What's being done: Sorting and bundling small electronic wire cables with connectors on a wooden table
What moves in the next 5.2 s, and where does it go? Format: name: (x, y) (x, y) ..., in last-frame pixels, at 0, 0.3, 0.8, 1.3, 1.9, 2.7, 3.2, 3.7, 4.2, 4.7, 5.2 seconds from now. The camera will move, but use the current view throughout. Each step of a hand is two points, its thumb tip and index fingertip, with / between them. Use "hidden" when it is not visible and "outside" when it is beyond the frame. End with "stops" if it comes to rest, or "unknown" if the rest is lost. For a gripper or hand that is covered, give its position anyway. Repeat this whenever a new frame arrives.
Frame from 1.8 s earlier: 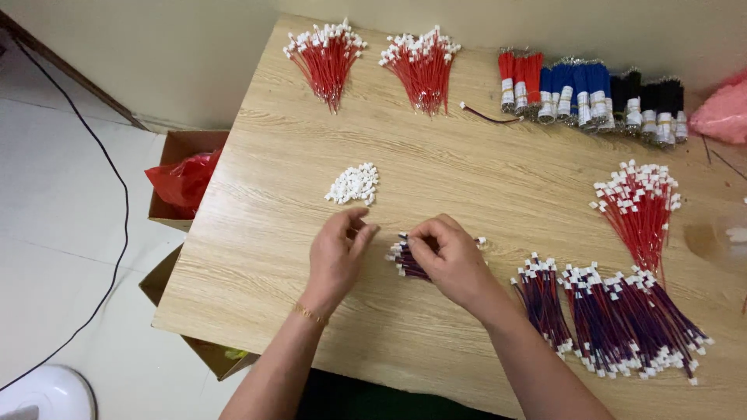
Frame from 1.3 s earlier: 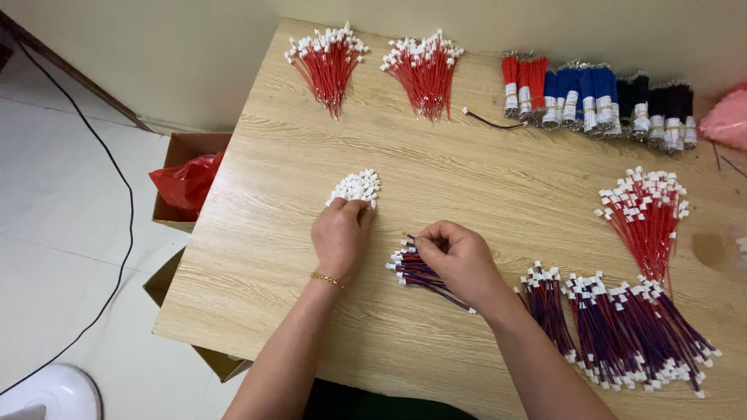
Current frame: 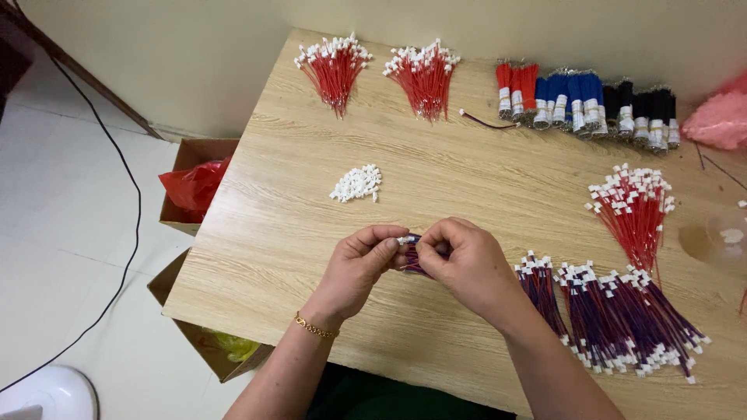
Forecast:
bundle of red-blue cables with white connectors: (416, 264) (416, 264) (416, 264) (416, 264) (416, 264) (420, 257) (423, 254) (436, 248) (470, 265) (542, 299) (529, 285)
left hand: (396, 239)/(407, 229) (398, 239)/(405, 229) (401, 240)/(408, 234) (394, 231)/(403, 225) (396, 234)/(405, 228) (402, 237)/(409, 231) (382, 240)/(383, 226) (370, 246)/(376, 236) (414, 271)/(413, 254) (414, 276)/(418, 260) (415, 278)/(420, 264)
right hand: (421, 248)/(424, 252) (419, 249)/(425, 252) (413, 247)/(417, 249) (412, 256)/(413, 252) (418, 241)/(424, 246) (413, 241)/(417, 244) (416, 284)/(423, 231) (445, 254)/(448, 253) (460, 260)/(469, 267) (518, 304)/(560, 288) (522, 283)/(524, 293)

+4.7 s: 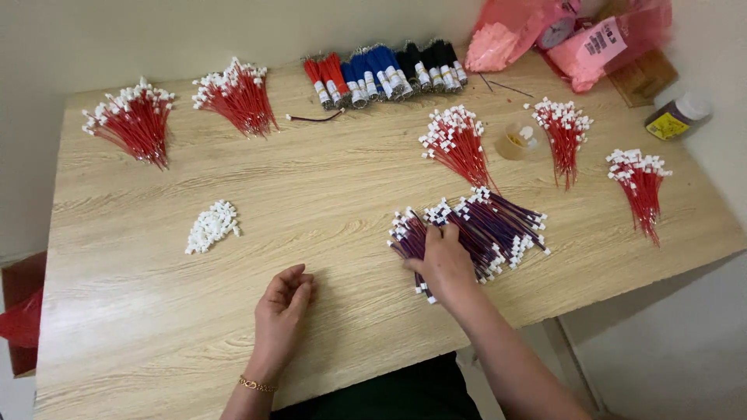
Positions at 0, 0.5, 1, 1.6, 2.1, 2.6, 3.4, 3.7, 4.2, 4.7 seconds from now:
bundle of red-blue cables with white connectors: (420, 247) (405, 242) (307, 260) (312, 280) (288, 303) (333, 396) (304, 294) (302, 301) stops
large bunch of red-blue cables with white connectors: (490, 231) (490, 231) (490, 231) (490, 231) (490, 231) (490, 231) (490, 231) (474, 232) (418, 243) (339, 233)
single red-blue cable with white connectors: hidden hidden (303, 254) (303, 254) (303, 254) (303, 254) (339, 273) hidden hidden hidden
left hand: (305, 286)/(304, 269) (307, 288)/(307, 272) (342, 270)/(332, 282) (332, 285)/(317, 261) (278, 275)/(292, 284) (351, 383)/(359, 368) (315, 272)/(322, 269) (313, 280)/(314, 279) (313, 281)/(317, 278) (304, 280)/(307, 276)
right hand: (403, 263)/(430, 231) (397, 243)/(405, 250) (303, 270)/(308, 265) (304, 289)/(301, 291) (325, 270)/(325, 258) (299, 342)/(279, 365) (337, 276)/(342, 281) (471, 224)/(510, 193) (394, 260)/(437, 224) (337, 215)/(367, 182)

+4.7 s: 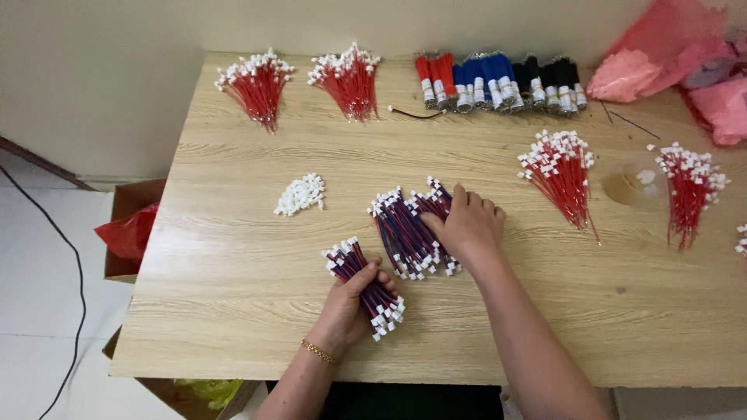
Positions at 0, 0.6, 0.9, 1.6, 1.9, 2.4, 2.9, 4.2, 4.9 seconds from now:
bundle of red-blue cables with white connectors: (365, 287) (365, 288) (365, 289) (366, 289) (366, 285) (355, 285) (360, 340) (350, 334) (336, 298)
large bunch of red-blue cables with white connectors: (418, 230) (418, 230) (419, 232) (404, 232) (404, 232) (404, 232) (392, 234) (420, 212) (409, 231)
handful of red-blue cables with white connectors: (444, 216) (445, 220) (446, 225) (475, 225) (472, 215) (363, 272) hidden hidden hidden
left hand: (376, 265)/(379, 263) (378, 268)/(379, 264) (379, 269)/(381, 264) (381, 271)/(381, 266) (382, 268)/(386, 260) (377, 270)/(380, 261) (360, 307)/(371, 314) (371, 327)/(369, 325) (363, 299)/(362, 281)
right hand: (422, 212)/(459, 186) (436, 226)/(455, 221) (417, 219)/(449, 230) (457, 217)/(474, 203) (453, 209)/(449, 231) (363, 298)/(371, 237) (382, 241)/(374, 220) (410, 211)/(410, 201) (389, 228)/(393, 240)

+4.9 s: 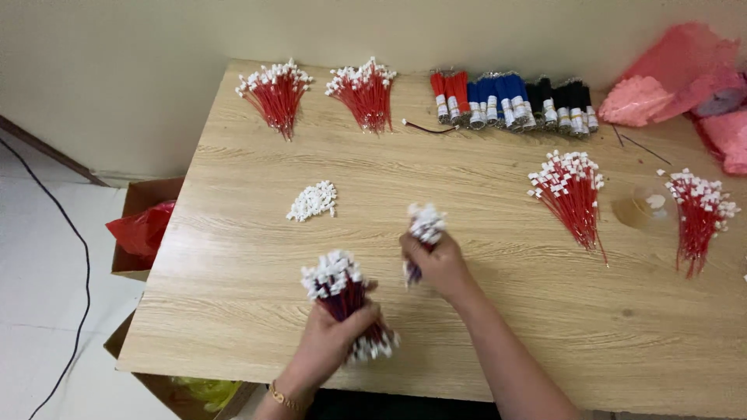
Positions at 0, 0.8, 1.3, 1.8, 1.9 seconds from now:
bundle of red-blue cables with white connectors: (349, 306) (365, 298) (370, 296) (371, 307) (367, 308)
large bunch of red-blue cables with white connectors: (421, 243) (406, 285) hidden hidden hidden
left hand: (376, 308)/(375, 290) (391, 301)/(389, 302) (391, 302)/(391, 292) (389, 310)/(390, 299) (387, 306)/(387, 305)
right hand: (403, 239)/(406, 251) (386, 265)/(376, 270) (375, 279)/(366, 273) (372, 287)/(382, 242) (368, 287)/(390, 249)

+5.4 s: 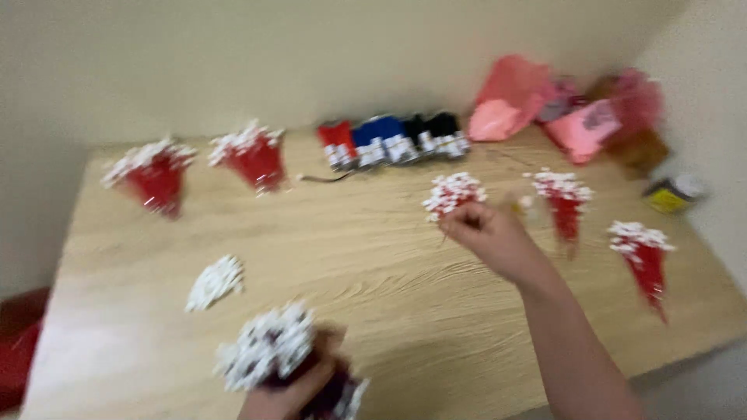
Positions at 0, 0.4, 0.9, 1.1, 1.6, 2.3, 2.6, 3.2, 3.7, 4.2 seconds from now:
bundle of red-blue cables with white connectors: (298, 371) (287, 376) (250, 382) (264, 397) (279, 397) (270, 351) (245, 363) (292, 373) (278, 365) (308, 365)
thin yellow rubber band: (445, 234) (331, 343) (333, 325) (334, 318) (313, 354) (282, 411) (241, 356) hidden hidden hidden
left hand: (334, 359)/(336, 318) (326, 360)/(324, 372) (290, 366)/(287, 362) (304, 380)/(303, 374) (307, 386)/(308, 356) (283, 355)/(287, 341) (272, 351)/(274, 328) (285, 369)/(291, 345) (288, 365)/(283, 354) (324, 364)/(317, 371)
right hand: (446, 225)/(447, 229) (335, 328)/(340, 336) (359, 308)/(328, 278) (335, 330)/(306, 292) (339, 337)/(313, 292) outside (369, 320)/(324, 307) (300, 398)/(291, 322) (278, 387)/(295, 311) (273, 368)/(297, 295)

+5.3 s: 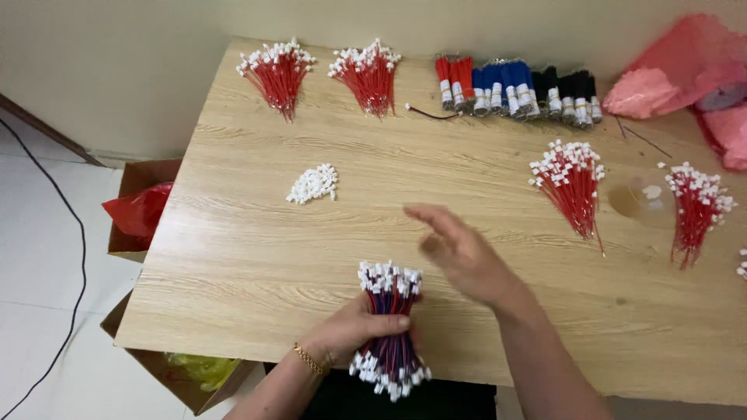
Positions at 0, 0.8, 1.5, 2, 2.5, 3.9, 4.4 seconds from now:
bundle of red-blue cables with white connectors: (390, 327) (363, 311) (395, 289) (430, 255) (426, 209) (286, 70) (286, 70)
bunch of red wires with white connectors: (277, 76) (277, 76) (277, 76) (277, 76) (280, 66) (232, 194) (237, 264)
thin yellow rubber band: hidden hidden hidden (428, 261) (422, 215) (287, 64) (287, 64)
left hand: (407, 325)/(420, 307) (372, 285)/(396, 280) (419, 308)/(414, 250) (368, 90)/(328, 69) (314, 81)/(257, 49) (208, 233)/(206, 185) (207, 293)/(210, 261)
right hand: (417, 244)/(402, 213) (425, 248)/(413, 218) (377, 305)/(373, 266) (424, 245)/(405, 246) (410, 190)/(395, 192) (278, 79)/(284, 68) (362, 273)/(356, 255)

